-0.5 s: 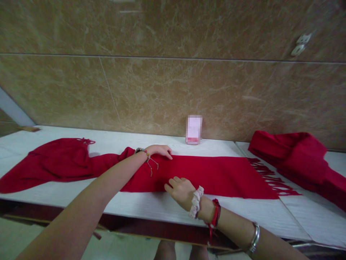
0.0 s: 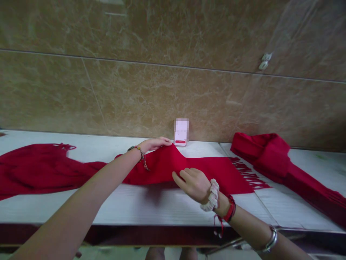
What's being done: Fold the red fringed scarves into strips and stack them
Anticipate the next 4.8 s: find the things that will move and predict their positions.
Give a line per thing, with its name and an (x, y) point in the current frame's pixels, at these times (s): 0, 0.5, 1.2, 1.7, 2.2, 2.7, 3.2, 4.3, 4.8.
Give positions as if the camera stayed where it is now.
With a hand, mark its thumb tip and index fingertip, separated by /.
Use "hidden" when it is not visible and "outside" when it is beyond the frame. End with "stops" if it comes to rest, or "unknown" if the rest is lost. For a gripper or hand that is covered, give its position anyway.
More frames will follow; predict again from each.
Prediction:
long red fringed scarf: (149, 170) (190, 169) (188, 171) (173, 166) (172, 169) (182, 172) (181, 173) (161, 169) (155, 165)
left hand: (174, 146)/(172, 148) (220, 139)/(226, 139) (224, 172)/(226, 165) (205, 193)/(212, 184) (211, 177)/(207, 165) (200, 153)/(200, 156) (196, 154)/(197, 155) (166, 153)/(170, 155) (137, 152)/(143, 153)
right hand: (178, 177)/(173, 175) (256, 169)/(239, 167) (254, 188)/(238, 176) unknown

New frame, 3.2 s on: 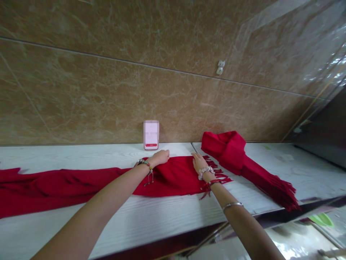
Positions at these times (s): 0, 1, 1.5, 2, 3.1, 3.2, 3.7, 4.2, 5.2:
long red fringed scarf: (150, 181) (123, 180) (118, 176) (126, 183) (119, 186) (119, 186) (120, 187) (117, 194) (117, 194)
left hand: (167, 157)/(167, 158) (129, 160)/(135, 162) (89, 164)/(99, 164) (47, 182)/(62, 183) (45, 200)/(55, 199) (46, 198)/(54, 198) (36, 218)/(47, 214) (135, 176)/(139, 166) (145, 177)/(148, 166)
right hand: (194, 159)/(189, 154) (182, 177)/(179, 166) (182, 177)/(180, 166) (182, 177)/(180, 166) (164, 186)/(159, 188) (165, 184)/(160, 186) (166, 195)/(162, 198) (158, 198)/(151, 188) (191, 160)/(187, 154)

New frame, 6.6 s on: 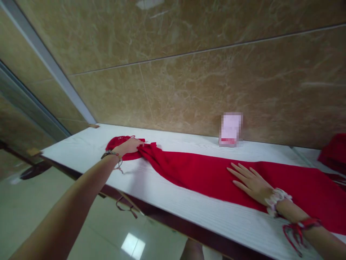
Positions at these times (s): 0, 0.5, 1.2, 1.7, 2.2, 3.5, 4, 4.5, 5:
long red fringed scarf: (197, 173) (193, 171) (184, 168) (189, 165) (187, 167) hidden (189, 174) stops
left hand: (134, 147)/(141, 147) (106, 139)/(109, 140) (152, 149)/(158, 150) (134, 161)/(138, 163) (131, 160)/(134, 162) unknown
right hand: (231, 182)/(225, 170) (234, 184)/(228, 171) (191, 177)/(186, 165) (187, 181)/(178, 179) (187, 184)/(177, 182) (190, 190)/(179, 190) (204, 186)/(200, 172) (228, 185)/(225, 172) (305, 211)/(288, 198)

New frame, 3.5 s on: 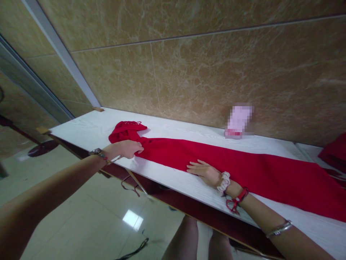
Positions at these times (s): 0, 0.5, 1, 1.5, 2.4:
right hand: (196, 173)/(185, 173) (209, 171)/(206, 158) (231, 172)/(230, 160) (301, 196)/(287, 186) (339, 215)/(326, 213)

